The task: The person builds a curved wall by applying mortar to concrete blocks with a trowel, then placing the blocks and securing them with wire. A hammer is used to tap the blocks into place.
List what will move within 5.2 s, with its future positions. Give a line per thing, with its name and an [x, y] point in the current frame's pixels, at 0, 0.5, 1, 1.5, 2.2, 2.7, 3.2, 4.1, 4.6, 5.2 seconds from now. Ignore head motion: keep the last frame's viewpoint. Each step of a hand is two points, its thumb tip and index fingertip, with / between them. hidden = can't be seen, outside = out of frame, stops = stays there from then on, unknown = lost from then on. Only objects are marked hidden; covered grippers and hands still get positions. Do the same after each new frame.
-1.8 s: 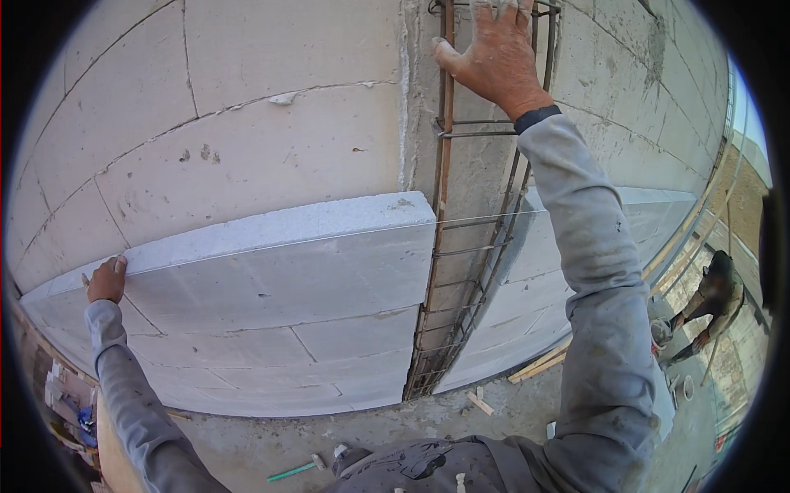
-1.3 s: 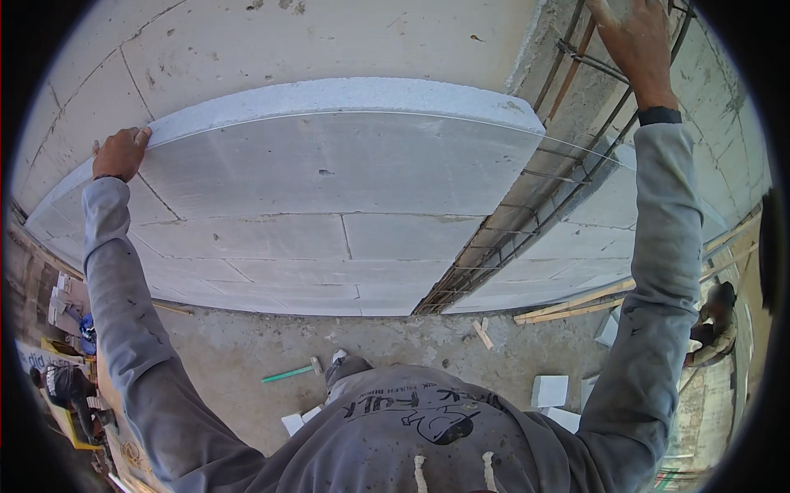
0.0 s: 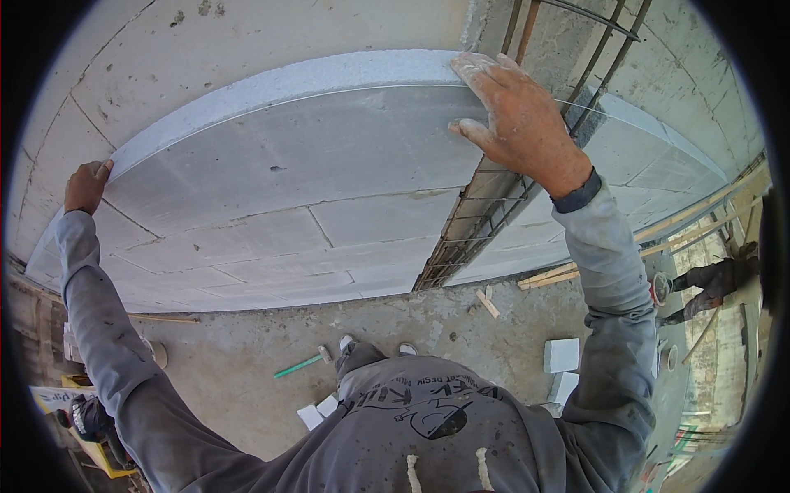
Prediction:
left hand: [108, 160]/[100, 174] [107, 166]/[101, 178] [113, 164]/[106, 179] [113, 161]/[107, 174] [95, 185]/[97, 180] [132, 210]/[107, 175] [129, 216]/[106, 181] [135, 213]/[105, 183] [111, 183]/[99, 170] unknown
right hand: [461, 118]/[463, 64] [460, 122]/[463, 66] [471, 117]/[462, 64] [472, 115]/[467, 64] [462, 76]/[469, 47] [366, 134]/[358, 61] [376, 150]/[362, 66] [365, 147]/[361, 68] outside unknown

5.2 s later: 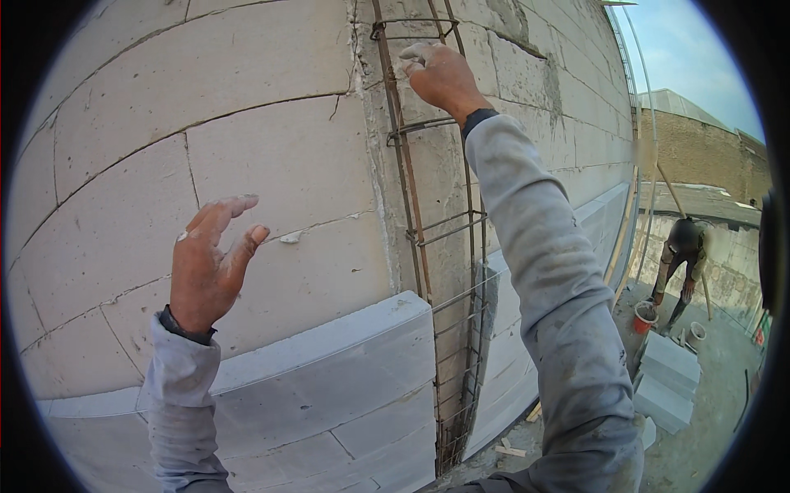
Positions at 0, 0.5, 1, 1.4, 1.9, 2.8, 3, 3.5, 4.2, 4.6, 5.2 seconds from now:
left hand: [263, 230]/[247, 204] [370, 105]/[359, 107] [374, 82]/[381, 91] [381, 87]/[383, 99] [385, 88]/[383, 94] [375, 88]/[367, 101] [370, 88]/[364, 100] [379, 106]/[367, 107] [390, 107]/[377, 114] [390, 107]/[379, 113] [376, 105]/[378, 124]
right hand: [406, 63]/[408, 54] [401, 88]/[404, 94] [396, 118]/[387, 112] [398, 101]/[404, 103] [413, 95]/[418, 95] [417, 92]/[420, 90] [408, 88]/[412, 84] [404, 77]/[404, 74] [406, 70]/[408, 62] [406, 77]/[399, 77] [403, 73]/[409, 71]

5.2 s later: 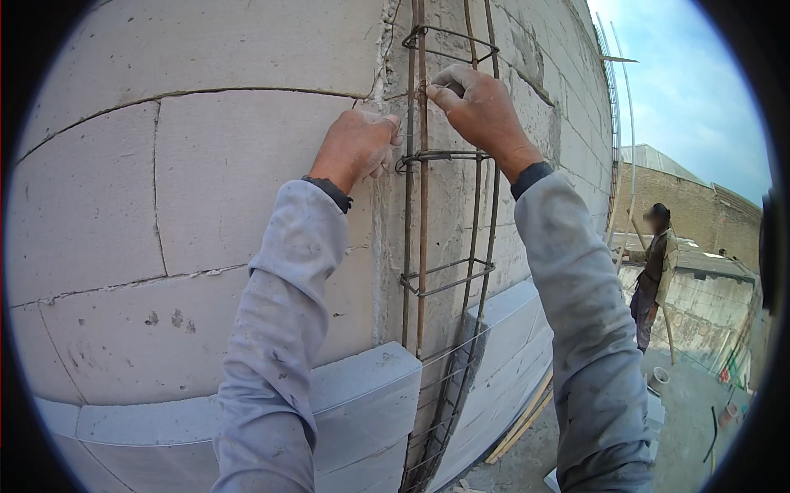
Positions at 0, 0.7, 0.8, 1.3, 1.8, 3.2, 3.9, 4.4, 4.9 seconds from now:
thin metal tie wire: [410, 94] [401, 93] [400, 95] [397, 96] [401, 93] hidden [404, 88] [403, 83] [434, 57]
left hand: [394, 122]/[390, 146] [400, 132]/[392, 144] [399, 134]/[390, 143] [395, 115]/[372, 117] [400, 112]/[380, 124] [391, 96]/[370, 95] [393, 79]/[374, 86] [404, 61]/[397, 77] [424, 63]/[411, 62]
right hand: [434, 92]/[438, 92] [416, 58]/[415, 49] [404, 65]/[404, 57] [396, 98]/[396, 78] [431, 66]/[416, 58] [438, 82]/[442, 91] [417, 79]/[408, 82] [413, 98]/[400, 92] [447, 73]/[452, 80]

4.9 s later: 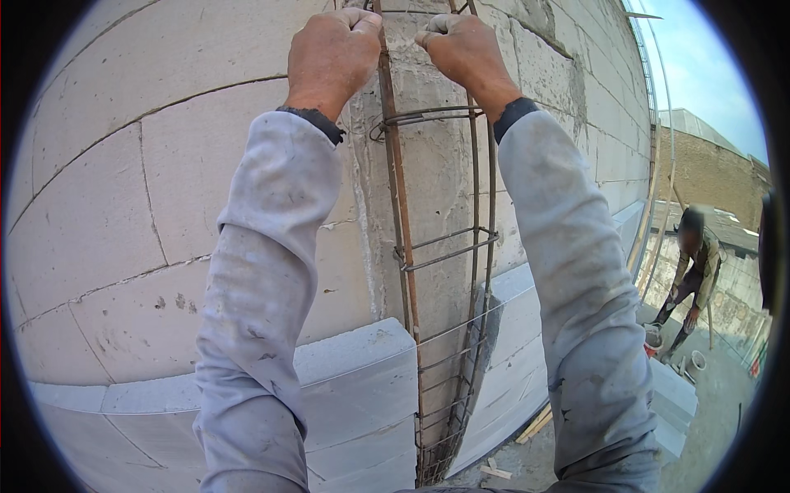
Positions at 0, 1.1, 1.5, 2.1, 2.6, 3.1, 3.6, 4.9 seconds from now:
thin metal tie wire: [395, 15] [383, 77] [380, 61] [377, 58] [378, 57] [376, 58] [375, 57] [380, 35]
left hand: [377, 23]/[370, 25] [359, 88]/[353, 84] [370, 95]/[367, 91] [378, 88]/[371, 91] [364, 97]/[349, 96] [371, 85]/[372, 96] [372, 86]/[370, 92] [376, 66]/[361, 53]
right hand: [416, 29]/[427, 35] [400, 92]/[421, 92] [393, 64]/[388, 72] [393, 60]/[390, 70] [396, 62]/[395, 59] [399, 60]/[398, 58] [398, 69]/[393, 68] [389, 19]/[409, 15]

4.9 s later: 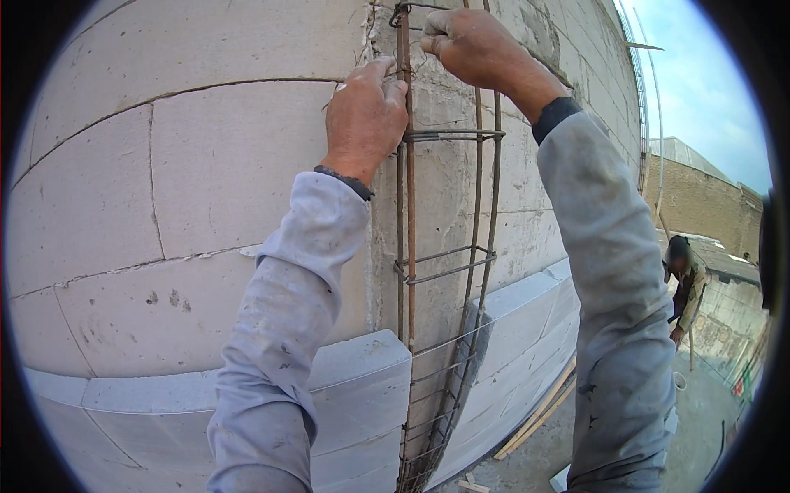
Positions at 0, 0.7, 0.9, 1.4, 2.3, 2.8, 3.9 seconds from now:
thin metal tie wire: [405, 52] [404, 45] [402, 39] [415, 67] [425, 32] [413, 29] [391, 59]
left hand: [398, 82]/[383, 67] [415, 63]/[383, 71] [408, 55]/[383, 69] [395, 53]/[386, 67] [399, 57]/[385, 63] [399, 47]/[384, 67] [389, 67]/[383, 65]
right hand: [417, 38]/[435, 36] [407, 36]/[413, 37] [410, 18]/[407, 18] [403, 101]/[444, 109] [471, 31]/[476, 33] outside/[415, 7] [396, 46]/[400, 56]

